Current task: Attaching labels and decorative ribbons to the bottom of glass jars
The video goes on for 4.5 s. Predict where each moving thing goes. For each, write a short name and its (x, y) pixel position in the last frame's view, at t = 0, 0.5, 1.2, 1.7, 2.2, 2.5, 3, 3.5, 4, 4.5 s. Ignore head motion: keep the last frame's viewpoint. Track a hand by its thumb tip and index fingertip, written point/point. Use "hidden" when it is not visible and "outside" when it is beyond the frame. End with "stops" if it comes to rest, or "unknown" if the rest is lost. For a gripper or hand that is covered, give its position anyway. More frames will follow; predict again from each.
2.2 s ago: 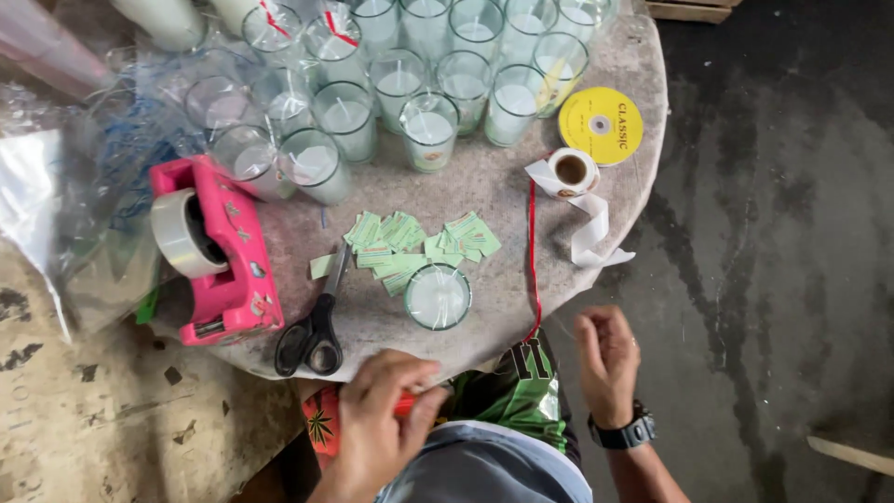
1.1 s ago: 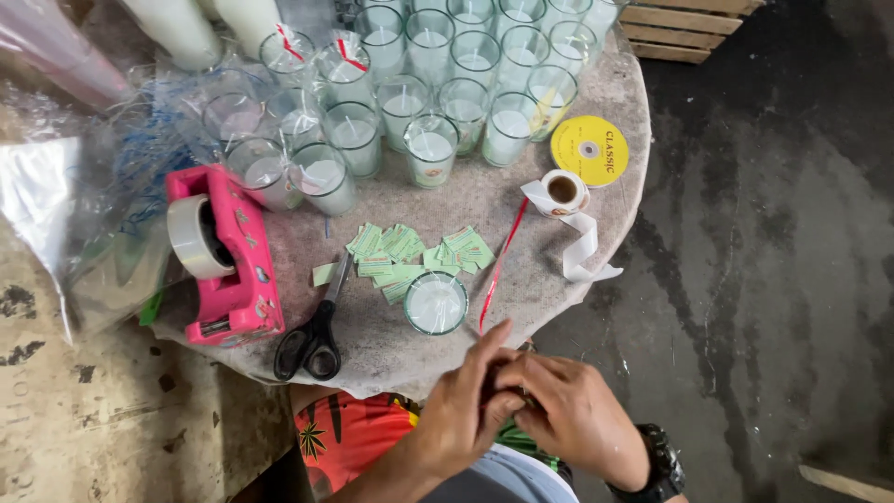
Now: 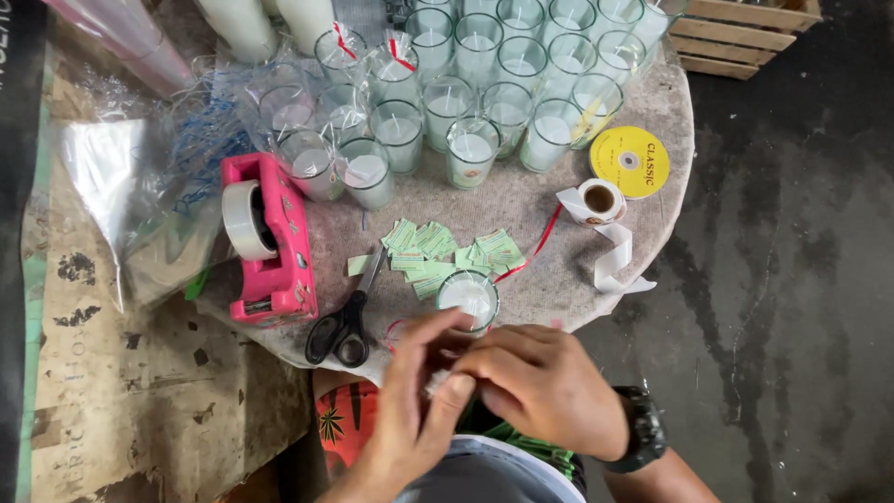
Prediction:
red ribbon: (513, 270) (459, 331) (469, 274) (485, 296) (493, 281) (494, 279) (478, 305) (480, 306) (477, 303) (473, 300)
left hand: (453, 372)/(454, 317) (465, 336)/(461, 305) (447, 276)/(438, 276) (449, 298)/(438, 294) (477, 324)/(474, 319) (475, 323)/(475, 315) (462, 320)/(456, 320) (459, 296)/(460, 298) (469, 290)/(463, 294) (461, 298)/(460, 298)
right hand: (475, 374)/(467, 368) (467, 318)/(454, 315) (490, 279)/(484, 274) (502, 302)/(499, 296) (497, 315)/(497, 320) (494, 325)/(496, 326) (488, 296)/(454, 279) (479, 301)/(473, 296) (483, 289)/(480, 287) (491, 297)/(485, 299)

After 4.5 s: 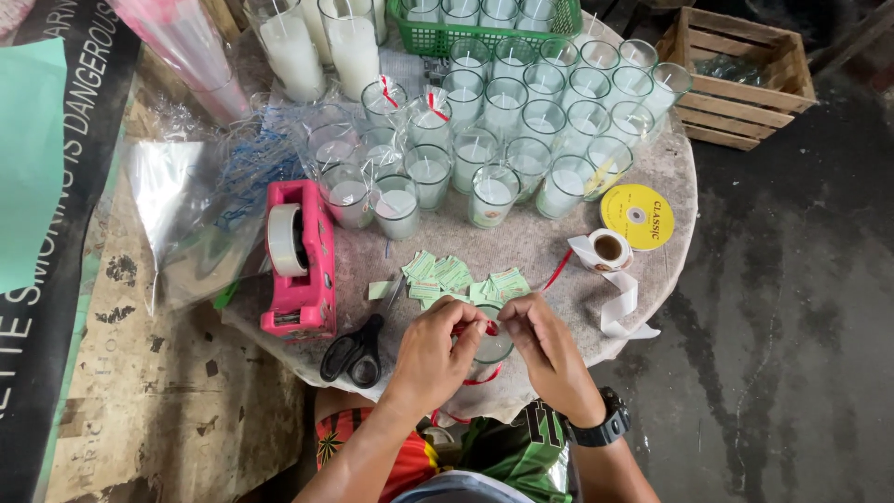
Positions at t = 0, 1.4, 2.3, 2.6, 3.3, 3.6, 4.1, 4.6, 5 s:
black-handled scissors: (363, 340) (363, 340) (373, 322) (367, 344) (477, 419) (479, 408) (479, 384) (404, 327) (455, 315)
red ribbon: (490, 328) (483, 346) (490, 353) (498, 354) (513, 341) (511, 345) (528, 298) (498, 345) (505, 358)
left hand: (481, 324)/(480, 325) (475, 366)/(456, 377) (370, 369)/(365, 334) (361, 378)/(354, 325) (472, 484)/(485, 422) (484, 457)/(470, 424) (484, 433)/(489, 385) (372, 358)/(399, 304) (423, 329)/(441, 295)
right hand: (510, 325)/(504, 327) (494, 322)/(494, 330) (477, 366)/(520, 305) (487, 360)/(513, 330) (522, 344)/(521, 346) (523, 350)/(522, 355) (529, 340)/(526, 339) (507, 317)/(496, 314) (508, 311)/(509, 316)

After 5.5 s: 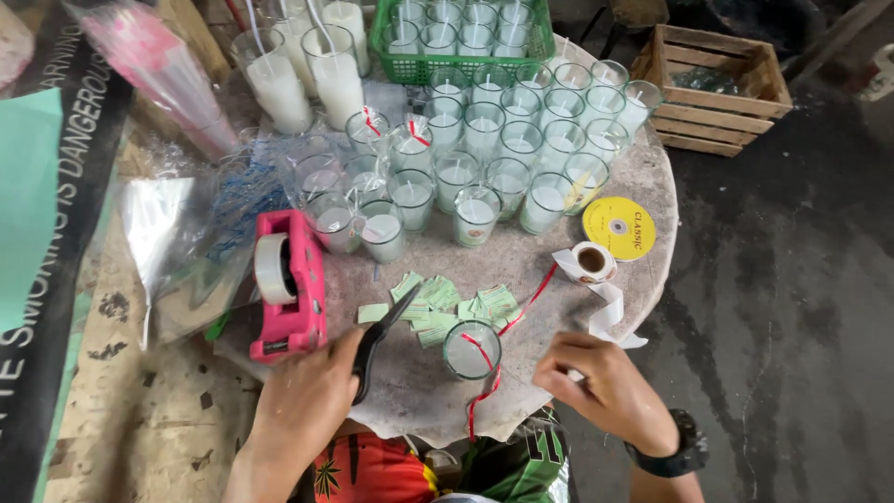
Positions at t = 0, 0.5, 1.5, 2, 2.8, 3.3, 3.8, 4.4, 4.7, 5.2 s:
glass candle in clear wrap: (471, 351) (484, 344) (540, 205) (378, 79) (391, 98) (400, 111) stops
black-handled scissors: (374, 340) (370, 354) (351, 362) (380, 365) (355, 368) (356, 388) stops
clear plastic bag: hidden hidden hidden hidden hidden hidden hidden (168, 227) (184, 197) (106, 154)
left hand: (346, 378)/(359, 329) (385, 376)/(353, 345) (374, 380)/(342, 348) (387, 384)/(366, 354) (357, 402)/(340, 355) (348, 426)/(343, 389) (208, 286)/(212, 283) (215, 187)/(212, 184) (174, 125)/(175, 130) (21, 52)/(26, 55)
right hand: (536, 375)/(539, 379) (474, 367)/(497, 298) (525, 218)/(575, 154) (371, 96)/(378, 43) (327, 100)/(320, 50) (540, 377)/(531, 357) (512, 378)/(499, 368) (500, 366)/(492, 365) (505, 365)/(497, 351) (518, 366)/(522, 349)

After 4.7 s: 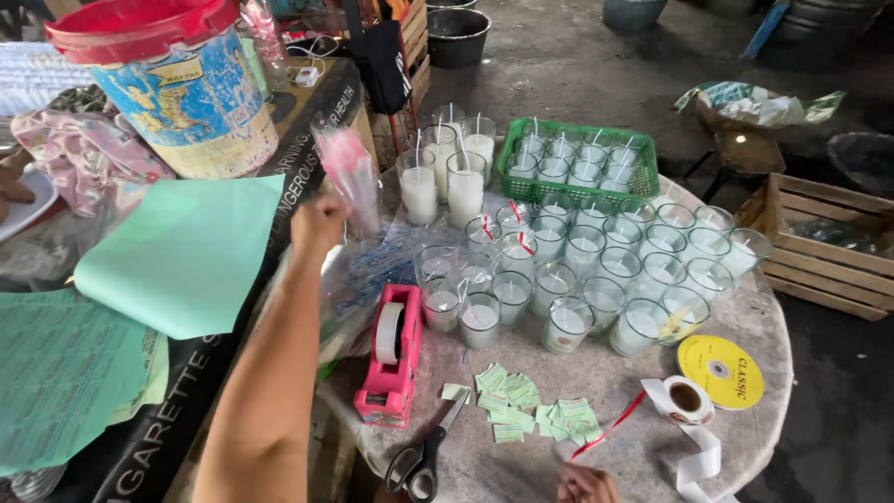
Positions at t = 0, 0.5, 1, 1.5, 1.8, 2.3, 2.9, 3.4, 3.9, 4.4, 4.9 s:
glass candle with sticker: (567, 324) (567, 324) (567, 324) (567, 324) (567, 324) (570, 325) (522, 456) (530, 450) stops
clear plastic bag: (335, 258) (310, 223) (342, 280) (481, 455) (528, 462) (560, 307) (529, 452) (539, 440) (535, 450) (535, 451) (545, 452)
left hand: (347, 208)/(346, 211) (292, 158)/(293, 160) (359, 226)/(366, 238) (434, 447)/(427, 447) (470, 464)/(473, 406) (437, 472)/(465, 499) (499, 458)/(496, 425) (504, 441)/(498, 420) (516, 470)/(529, 444) (446, 416)/(461, 421) (497, 425)/(523, 424)
right hand: (570, 480)/(564, 460) (587, 477)/(593, 461) (549, 471)/(550, 438) (547, 474)/(539, 467) (556, 477)/(553, 470) (574, 355)/(583, 322) (540, 483)/(545, 471) (567, 460)/(583, 435) (578, 447)/(565, 424) outside/(559, 416) (521, 490)/(549, 404)

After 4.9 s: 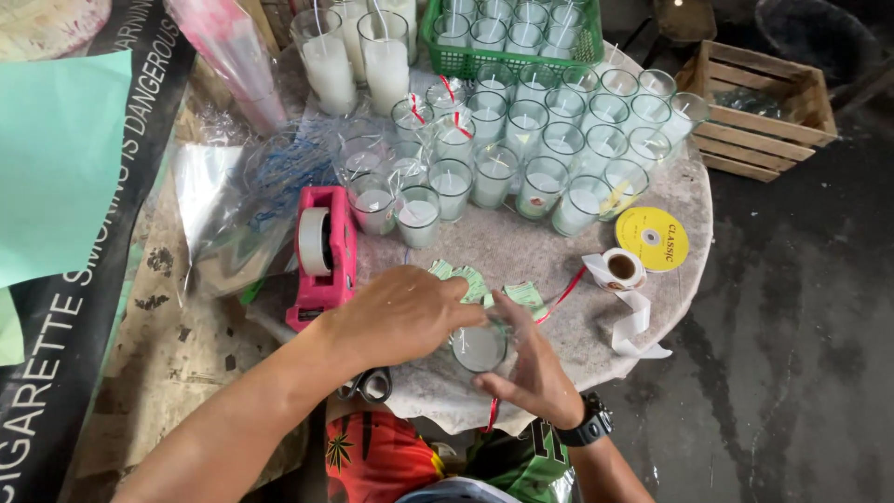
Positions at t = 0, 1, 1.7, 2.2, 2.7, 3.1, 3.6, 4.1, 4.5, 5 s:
clear plastic bag: (496, 342) (480, 346) (480, 328) (486, 334) (493, 337) stops
left hand: (445, 325)/(473, 320) (446, 385)/(443, 314) (482, 356)/(474, 317) (481, 340)/(468, 345) (488, 344)/(480, 342) (491, 346)/(482, 347) (487, 356)/(480, 341) (482, 347)/(477, 342) (485, 344)/(474, 340) (487, 350)/(472, 337)
right hand: (475, 382)/(497, 296) (474, 388)/(503, 291) (499, 336)/(488, 334) (508, 354)/(511, 297) (519, 330)/(500, 321) (509, 336)/(498, 321) (505, 349)/(499, 336) (502, 350)/(492, 330) stops

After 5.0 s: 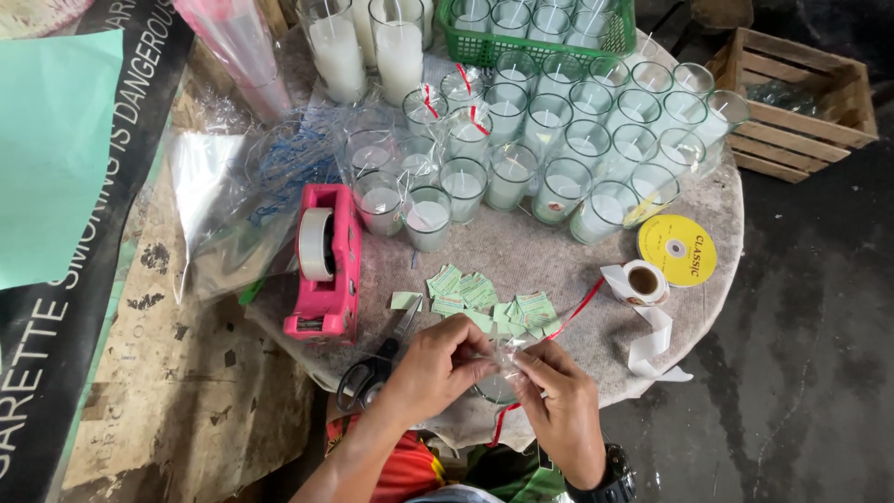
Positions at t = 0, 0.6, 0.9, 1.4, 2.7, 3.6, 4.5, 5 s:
glass candle with sticker: (497, 377) (497, 377) (497, 377) (497, 377) (494, 420) (509, 413) (464, 426) (505, 325)
red ribbon: (571, 316) (571, 316) (571, 316) (571, 316) (571, 316) (571, 316) (571, 316) (523, 400)
clear plastic bag: (503, 358) (500, 358) (497, 362) (513, 365) (485, 427) (501, 416) (519, 415) (551, 328)
left hand: (498, 366)/(483, 352) (489, 366)/(479, 363) (491, 368)/(481, 362) (454, 339)/(455, 351) (476, 392)/(462, 398) (511, 364)/(494, 371) (487, 412)/(490, 406) (503, 401)/(505, 398)
right hand: (510, 372)/(505, 351) (512, 375)/(507, 360) (506, 376)/(502, 358) (531, 368)/(521, 364) (495, 417)/(483, 404) (506, 402)/(493, 389) (572, 414)/(549, 405) (580, 336)/(563, 336)

